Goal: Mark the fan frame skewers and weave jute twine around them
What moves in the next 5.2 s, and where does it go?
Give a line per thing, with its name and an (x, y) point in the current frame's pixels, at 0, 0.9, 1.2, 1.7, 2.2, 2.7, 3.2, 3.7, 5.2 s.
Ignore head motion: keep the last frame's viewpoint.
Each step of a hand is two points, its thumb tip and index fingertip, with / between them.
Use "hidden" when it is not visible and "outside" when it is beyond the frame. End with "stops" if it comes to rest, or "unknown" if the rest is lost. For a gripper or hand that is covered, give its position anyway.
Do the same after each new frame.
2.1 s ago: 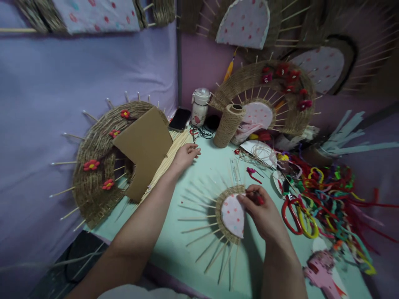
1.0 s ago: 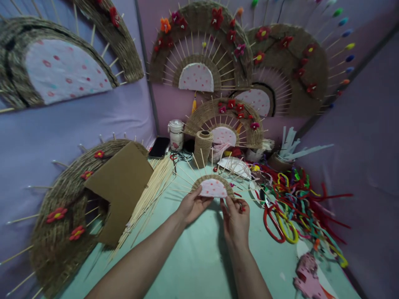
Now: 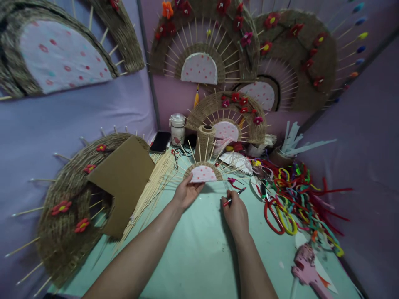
small fan frame with skewers: (203, 172) (203, 172) (203, 179) (206, 224) (205, 228) stops
red marker pen: (233, 197) (237, 198) (247, 209) (264, 227) (268, 229) (244, 247) (229, 287) (226, 295) (229, 265)
left hand: (193, 174)/(196, 171) (193, 174)/(197, 172) (194, 181)/(197, 179) (196, 223)/(200, 221) (196, 238)/(200, 234) (208, 267)/(210, 265) (212, 274)/(211, 282) (205, 275)/(202, 284) (210, 265)/(204, 270)
right hand: (224, 198)/(225, 197) (228, 195)/(228, 198) (236, 201)/(236, 206) (248, 214)/(248, 216) (258, 214)/(259, 216) (233, 240)/(233, 243) (217, 281)/(207, 276) (214, 289)/(205, 283) (213, 266)/(215, 267)

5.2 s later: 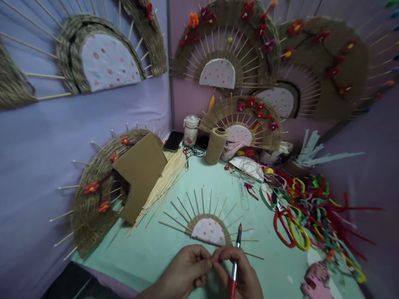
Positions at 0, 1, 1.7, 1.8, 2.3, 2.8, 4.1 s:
red marker pen: (236, 262) (276, 216) stops
left hand: (216, 259)/(209, 264) (226, 273)/(214, 275) (219, 257)/(211, 283) (219, 262)/(215, 284) (221, 279)/outside (224, 280)/outside (224, 271)/(220, 287)
right hand: (218, 262)/(221, 262) (283, 233)/(270, 230) (234, 264)/(229, 257) (223, 279)/(220, 273) (226, 288)/(218, 288) (226, 286)/(221, 291) (224, 275)/(222, 284)

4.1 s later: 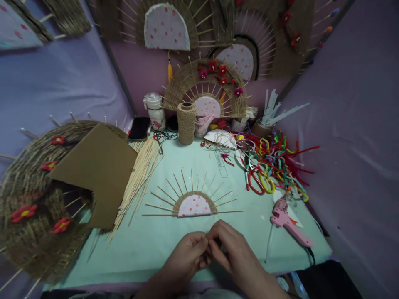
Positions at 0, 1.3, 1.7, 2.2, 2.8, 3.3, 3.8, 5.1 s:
small fan frame with skewers: (194, 204) (193, 204) (192, 207) (192, 208) (188, 210) (190, 211) (195, 213) (191, 211)
jute twine spool: (186, 123) (186, 123) (186, 123) (186, 123) (186, 123) (186, 123) (186, 123) (178, 102)
loose length of jute twine: (222, 140) (222, 140) (222, 140) (222, 140) (219, 134) (232, 97) (225, 137) (250, 175)
left hand: (209, 238)/(209, 250) (206, 234)/(208, 227) (196, 215)/(198, 211) (191, 207)/(196, 208) (189, 215)/(192, 215) (191, 217)/(188, 226) (193, 205)/(190, 205) (150, 79)/(152, 85)
right hand: (210, 241)/(209, 248) (211, 215)/(202, 198) (205, 217)/(199, 204) (222, 177)/(218, 169) (220, 127)/(220, 128) (246, 70)/(246, 77) (240, 119)/(239, 123) (279, 170)/(275, 171)

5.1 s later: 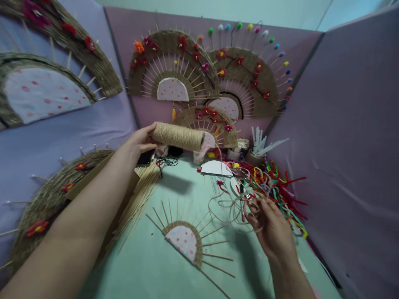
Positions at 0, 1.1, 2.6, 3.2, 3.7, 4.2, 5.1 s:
jute twine spool: (178, 137) (188, 153) (177, 150) (184, 150) stops
loose length of jute twine: (236, 203) (204, 229) hidden hidden (254, 124) (224, 139) (211, 203)
left hand: (158, 122)/(159, 125) (160, 140)/(162, 142) (179, 141)/(175, 142) (190, 142)/(186, 136) (192, 168)/(194, 167) (195, 182)/(195, 186) (198, 213)/(199, 217)
right hand: (259, 200)/(260, 200) (220, 186)/(212, 190) unknown

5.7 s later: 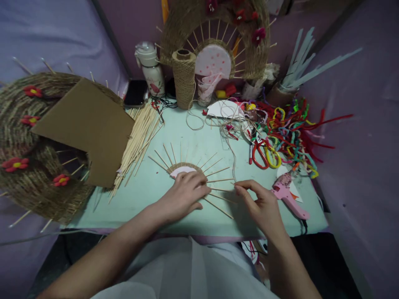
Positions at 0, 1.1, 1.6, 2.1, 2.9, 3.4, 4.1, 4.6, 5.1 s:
small fan frame with skewers: (185, 172) (187, 158) (187, 159) (190, 155) (184, 155) (183, 153) (182, 154) (183, 154) (177, 152)
left hand: (206, 203)/(211, 192) (214, 170)/(215, 170) (215, 185)/(213, 184) (215, 163)/(220, 158) (207, 157)/(211, 151) (208, 158)/(211, 152) (209, 160)/(210, 154) (210, 161)/(213, 155) (206, 157)/(205, 149)
right hand: (237, 187)/(235, 190) (219, 171)/(218, 175) (217, 169)/(218, 174) (226, 169)/(223, 172) (218, 163)/(217, 164) (218, 165)/(218, 170) (217, 165)/(218, 172) (216, 165)/(214, 168) (245, 178)/(244, 169)

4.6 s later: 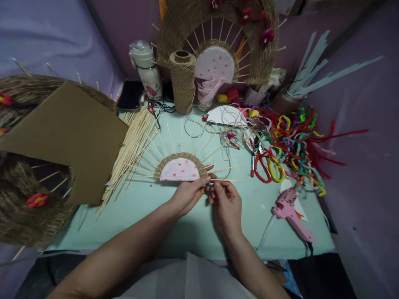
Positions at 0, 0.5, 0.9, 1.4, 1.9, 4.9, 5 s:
small fan frame with skewers: (180, 169) (173, 166) (176, 168) (175, 168) (172, 167) (170, 167) (169, 167)
loose length of jute twine: (226, 141) (228, 147) (229, 147) (226, 149) (222, 147) stops
pink hot glue gun: (289, 212) (289, 212) (287, 206) (314, 211) (235, 203) hidden (285, 204)
left hand: (210, 177)/(212, 168) (205, 173)/(204, 162) (206, 174)/(206, 164) (207, 174)/(208, 166) (203, 171)/(204, 165) stops
right hand: (216, 182)/(213, 184) (248, 199)/(246, 189) (286, 215)/(291, 206) (303, 218)/(292, 204) (226, 209)/(222, 206) unknown

